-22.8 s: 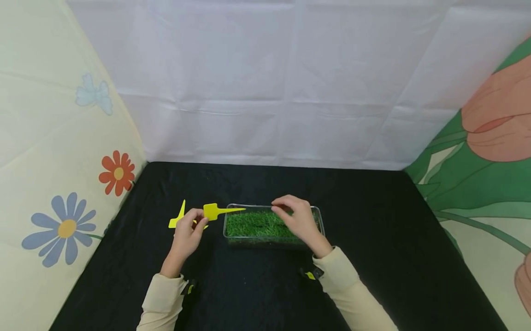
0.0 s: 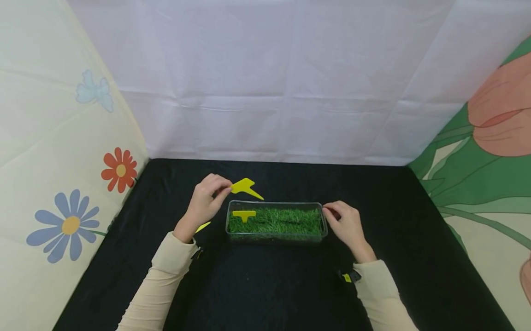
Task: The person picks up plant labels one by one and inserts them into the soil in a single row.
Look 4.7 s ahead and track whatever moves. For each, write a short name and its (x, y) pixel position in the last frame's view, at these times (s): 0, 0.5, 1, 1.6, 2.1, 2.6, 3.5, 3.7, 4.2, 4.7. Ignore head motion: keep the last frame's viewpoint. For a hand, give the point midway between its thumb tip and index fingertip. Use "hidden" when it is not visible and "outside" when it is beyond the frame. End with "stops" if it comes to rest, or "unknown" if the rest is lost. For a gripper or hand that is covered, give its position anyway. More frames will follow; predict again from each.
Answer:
yellow T-shaped plant label: (245, 188) (256, 194) (264, 202) (265, 211) stops
left hand: (243, 189) (255, 192) (267, 200) (271, 208) (273, 209) (271, 210) stops
right hand: (334, 209) (344, 214) (348, 217) (350, 218) (352, 218) (352, 220) (351, 222) stops

